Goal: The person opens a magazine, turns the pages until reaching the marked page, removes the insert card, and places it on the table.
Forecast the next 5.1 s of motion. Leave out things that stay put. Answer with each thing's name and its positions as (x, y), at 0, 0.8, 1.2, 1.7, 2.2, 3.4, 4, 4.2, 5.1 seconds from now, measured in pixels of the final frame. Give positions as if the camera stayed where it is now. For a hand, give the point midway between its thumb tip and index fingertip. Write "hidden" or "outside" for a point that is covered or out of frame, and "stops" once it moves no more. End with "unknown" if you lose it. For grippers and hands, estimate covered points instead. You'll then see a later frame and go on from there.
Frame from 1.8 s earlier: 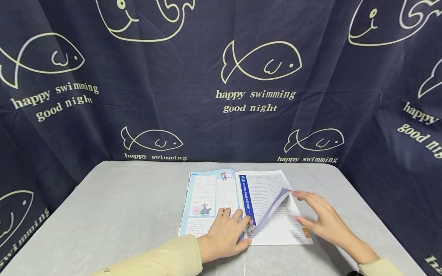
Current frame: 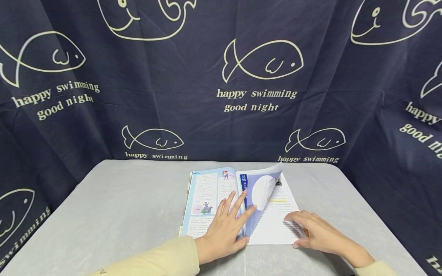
left hand: (257, 224) (256, 225) (256, 227) (254, 227) (253, 227) (250, 230) (249, 231) (250, 233) (255, 234)
right hand: (294, 234) (295, 234) (296, 235) (300, 235) (300, 237) (301, 233) (301, 225) (300, 223) (297, 216)

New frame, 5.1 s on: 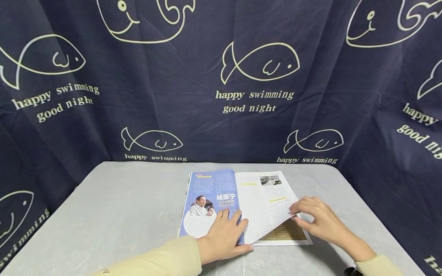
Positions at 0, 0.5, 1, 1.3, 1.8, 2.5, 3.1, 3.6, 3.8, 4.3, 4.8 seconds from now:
left hand: (254, 235) (254, 235) (254, 234) (253, 233) (253, 231) (252, 224) (253, 223) (254, 226) (254, 228) (252, 229) (250, 228)
right hand: (296, 217) (296, 215) (298, 215) (298, 210) (299, 203) (297, 208) (293, 208) (288, 205) (287, 203) (285, 199) (282, 194)

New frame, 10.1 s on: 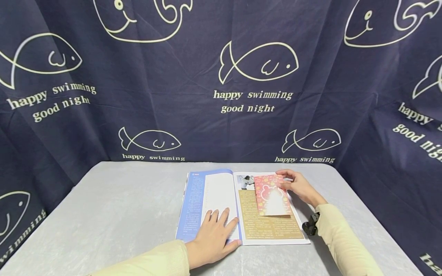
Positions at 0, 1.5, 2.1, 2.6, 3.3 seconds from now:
red card with bear design: (273, 195) (298, 195) (309, 196) (312, 198) (311, 200)
right hand: (282, 180) (307, 181) (317, 182) stops

